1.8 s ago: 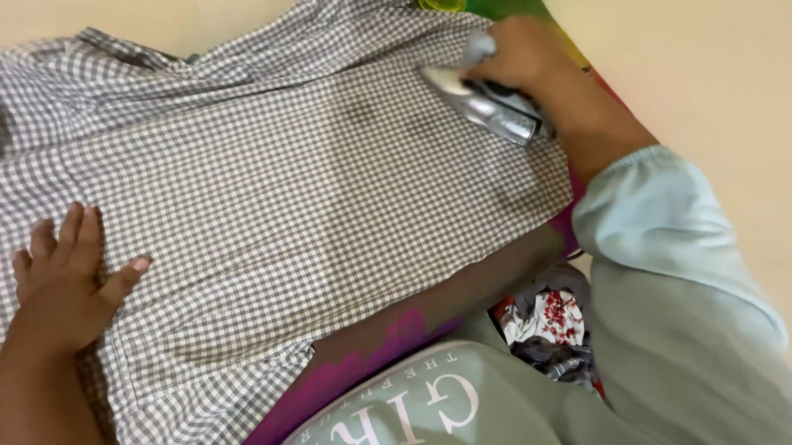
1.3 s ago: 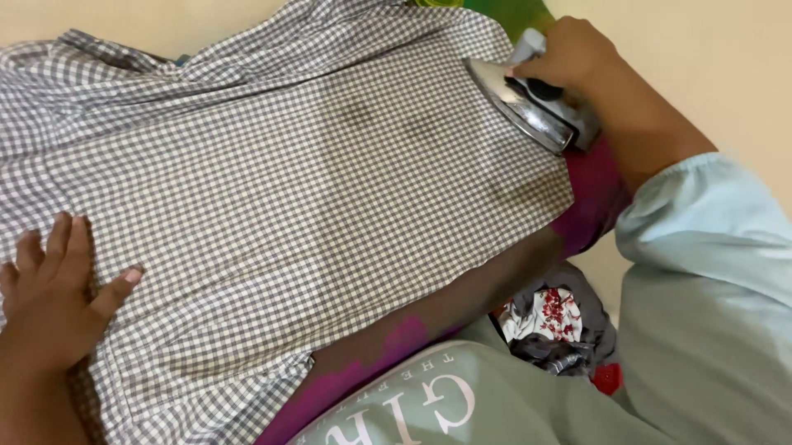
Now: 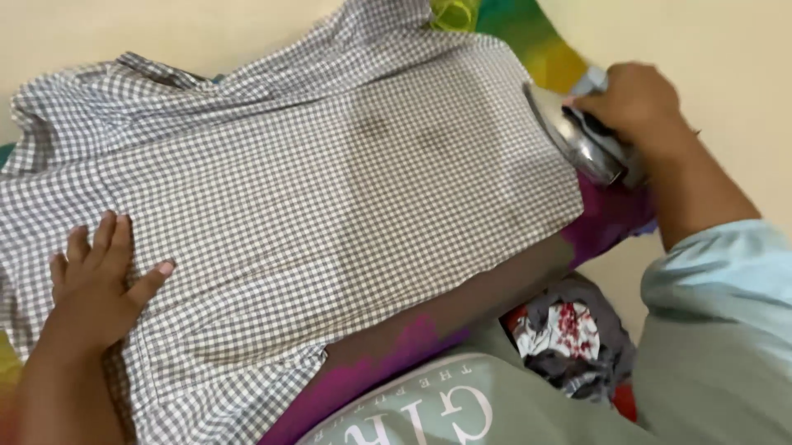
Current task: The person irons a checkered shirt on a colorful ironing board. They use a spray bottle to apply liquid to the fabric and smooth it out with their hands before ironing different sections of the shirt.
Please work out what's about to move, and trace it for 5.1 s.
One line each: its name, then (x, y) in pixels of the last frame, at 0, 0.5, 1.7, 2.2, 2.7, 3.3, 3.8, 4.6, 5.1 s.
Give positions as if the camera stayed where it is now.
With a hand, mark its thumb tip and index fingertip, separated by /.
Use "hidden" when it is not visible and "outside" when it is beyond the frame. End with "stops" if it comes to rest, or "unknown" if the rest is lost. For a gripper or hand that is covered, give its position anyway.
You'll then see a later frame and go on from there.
checkered shirt: (291, 198) (288, 193) (302, 215) (292, 210) (249, 173) (223, 180) (249, 156) stops
grey and chrome clothes iron: (584, 130) hidden (579, 39) stops
left hand: (167, 264)/(120, 218) (159, 260)/(114, 216) (30, 399)/(66, 370) (8, 403)/(26, 380) outside (4, 306)/outside (0, 297)/outside (28, 309)/(11, 339) outside

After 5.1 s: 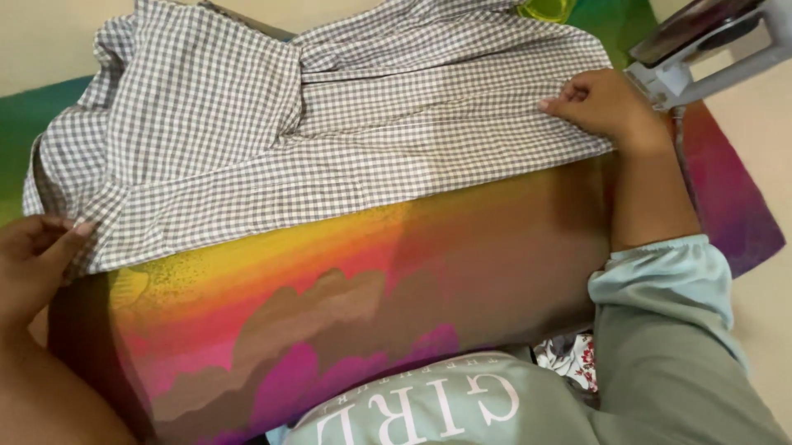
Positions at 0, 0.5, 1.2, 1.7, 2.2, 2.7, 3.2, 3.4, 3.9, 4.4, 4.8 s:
checkered shirt: (322, 130) (329, 125) (345, 116) (336, 130) (322, 133) (349, 214) (347, 208) (352, 189) (336, 192) (334, 186) (348, 188)
left hand: (87, 223)/(80, 233) (96, 230)/(90, 238) (123, 156)/(94, 170) (69, 164)/(68, 164) (79, 265)/(82, 255) (90, 419)/(111, 394) (158, 131)/(127, 143) (108, 76)/(85, 91) (64, 60)/(42, 97) (25, 59)/(29, 58) (94, 72)/(53, 93)
right hand: (540, 105)/(570, 114) (555, 90)/(578, 85) (538, 99)/(552, 84) (534, 145)/(536, 130) (527, 158)/(514, 151) (578, 223)/(568, 221) (448, 74)/(439, 23) (470, 29)/(471, 27) (469, 21)/(526, 29) outside outside

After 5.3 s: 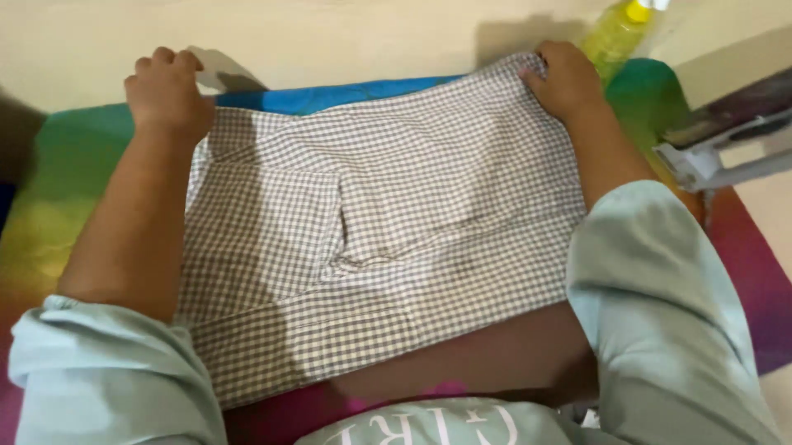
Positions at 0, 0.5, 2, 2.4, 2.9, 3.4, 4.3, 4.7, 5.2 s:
checkered shirt: (377, 229) (381, 212) (426, 213) (428, 212) (440, 210) (451, 211) (441, 213) (420, 209) (364, 207)
left hand: (214, 100)/(197, 68) (466, 92)/(458, 70) (551, 22)/(532, 13) (554, 15)/(527, 5) (537, 32)/(533, 35) (507, 68)/(515, 69) (505, 72)/(521, 72) (518, 83)/(538, 56) (417, 97)/(405, 92)
right hand: (521, 71)/(538, 59) (580, 145)/(607, 130) (618, 79)/(592, 87) (603, 111)/(570, 116) (621, 151)/(599, 146) (615, 169)/(609, 170) (594, 135)/(591, 129) (604, 148)/(591, 137) (614, 167)/(610, 151)

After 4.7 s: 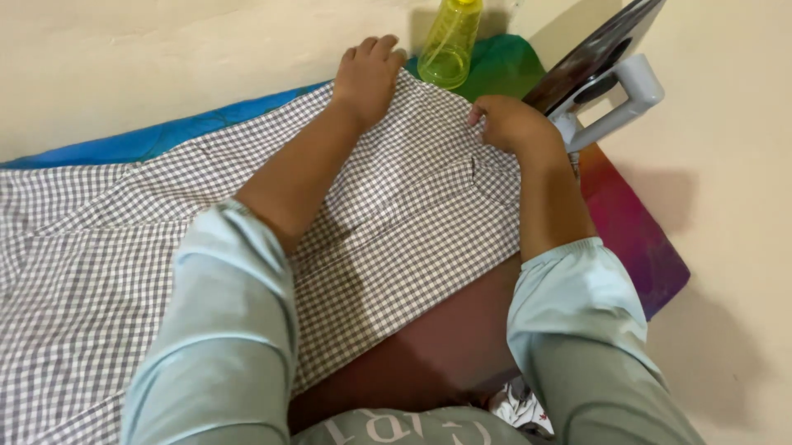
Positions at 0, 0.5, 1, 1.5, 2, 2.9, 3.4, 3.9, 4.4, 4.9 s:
checkered shirt: (316, 241) (254, 252) (258, 281) (274, 256) (253, 283) (265, 273) (280, 261) (250, 297) (210, 337) (198, 352)
left hand: (388, 86)/(402, 54) (282, 122)/(271, 118) (259, 131)/(251, 126) outside (13, 280)/outside outside outside outside outside outside
right hand: (486, 141)/(472, 131) (503, 156)/(496, 140) (497, 160)/(488, 143) (500, 149)/(488, 130) (321, 156)/(310, 134) (351, 126)/(380, 125) (385, 94)/(406, 97) (365, 155)/(373, 140) (338, 281)/(338, 249) (353, 282)/(352, 253)

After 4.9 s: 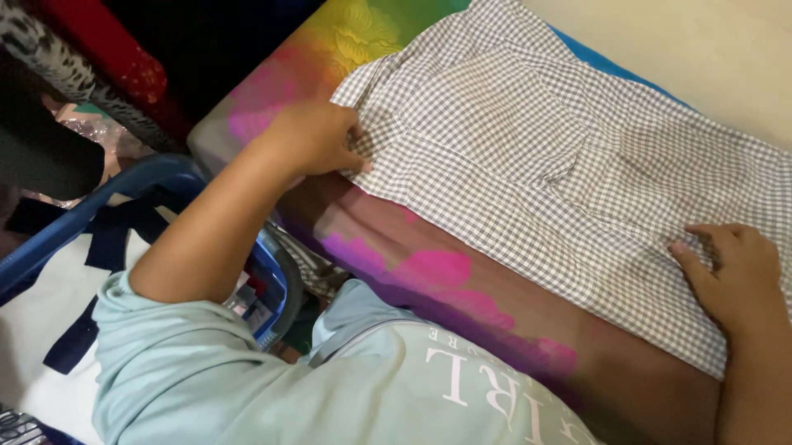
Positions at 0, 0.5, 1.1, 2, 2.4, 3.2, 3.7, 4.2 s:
checkered shirt: (563, 173) (581, 184) (611, 187) (629, 200) (620, 194) (634, 193) (636, 200) (652, 198)
left hand: (365, 170)/(352, 144) (363, 170)/(348, 161) (529, 198)/(555, 166) (612, 244)/(637, 202) (600, 296)/(632, 239) (606, 301)/(634, 237) (610, 300)/(628, 231) (629, 287)/(646, 225)
right hand: (675, 247)/(691, 229) (737, 293)/(776, 314) outside outside outside outside (781, 347)/outside outside

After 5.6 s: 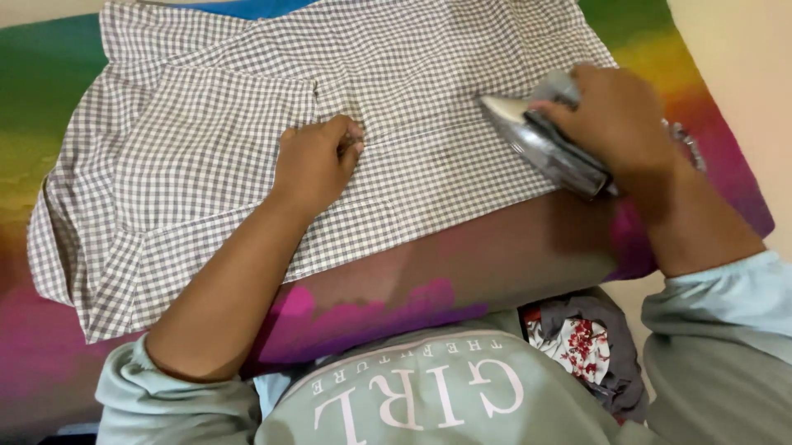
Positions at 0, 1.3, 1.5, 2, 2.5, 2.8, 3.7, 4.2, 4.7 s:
checkered shirt: (328, 136) (336, 132) (331, 127) (333, 137) (334, 139) (331, 134) (341, 131) (343, 127) (337, 125)
grey and chrome clothes iron: (554, 136) (601, 111) (601, 120) (606, 83) (525, 143) (548, 148) (628, 101) (649, 107) (661, 75)
right hand: (530, 103)/(572, 97) (581, 100)/(613, 88) (586, 112)/(635, 103) (589, 64)/(638, 34) (502, 122)/(539, 105) (538, 144)/(566, 123) (610, 81)/(652, 57) (635, 85)/(668, 70) (641, 41)/(674, 37)

